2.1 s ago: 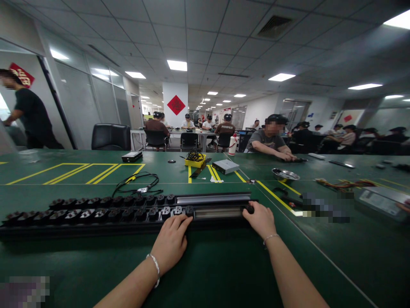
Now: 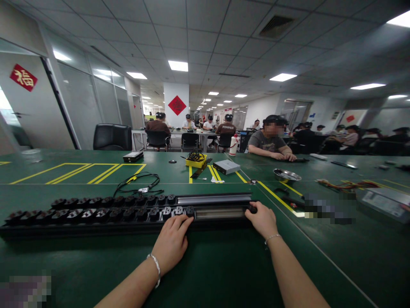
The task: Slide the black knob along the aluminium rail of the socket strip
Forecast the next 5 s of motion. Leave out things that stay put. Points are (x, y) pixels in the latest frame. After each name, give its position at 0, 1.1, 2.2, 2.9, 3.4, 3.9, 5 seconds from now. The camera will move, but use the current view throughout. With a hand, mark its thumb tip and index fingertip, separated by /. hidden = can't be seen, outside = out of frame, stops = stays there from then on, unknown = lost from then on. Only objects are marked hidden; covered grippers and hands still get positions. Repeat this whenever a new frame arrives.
right hand: (249, 210)/(250, 205) (248, 210)/(250, 208) (250, 210)/(251, 205) (250, 210)/(251, 205) (251, 210)/(252, 205) (252, 210)/(252, 204) (254, 210)/(256, 211)

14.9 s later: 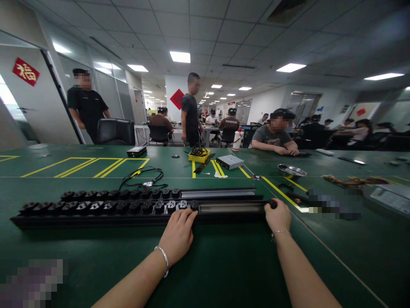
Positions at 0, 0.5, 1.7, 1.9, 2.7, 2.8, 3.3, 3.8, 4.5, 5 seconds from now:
black knob-like socket module: (273, 204) (273, 203) (275, 204) (275, 204) (279, 205) (286, 209) (299, 215) (306, 223) (323, 242) (323, 242)
right hand: (268, 205)/(271, 200) (269, 204)/(272, 200) (270, 204)/(273, 200) (270, 204)/(273, 200) (275, 206)/(279, 202) (280, 209)/(284, 206) (294, 216)/(300, 214) (311, 233)/(321, 230) (199, 208)/(198, 197) (196, 207)/(196, 200)

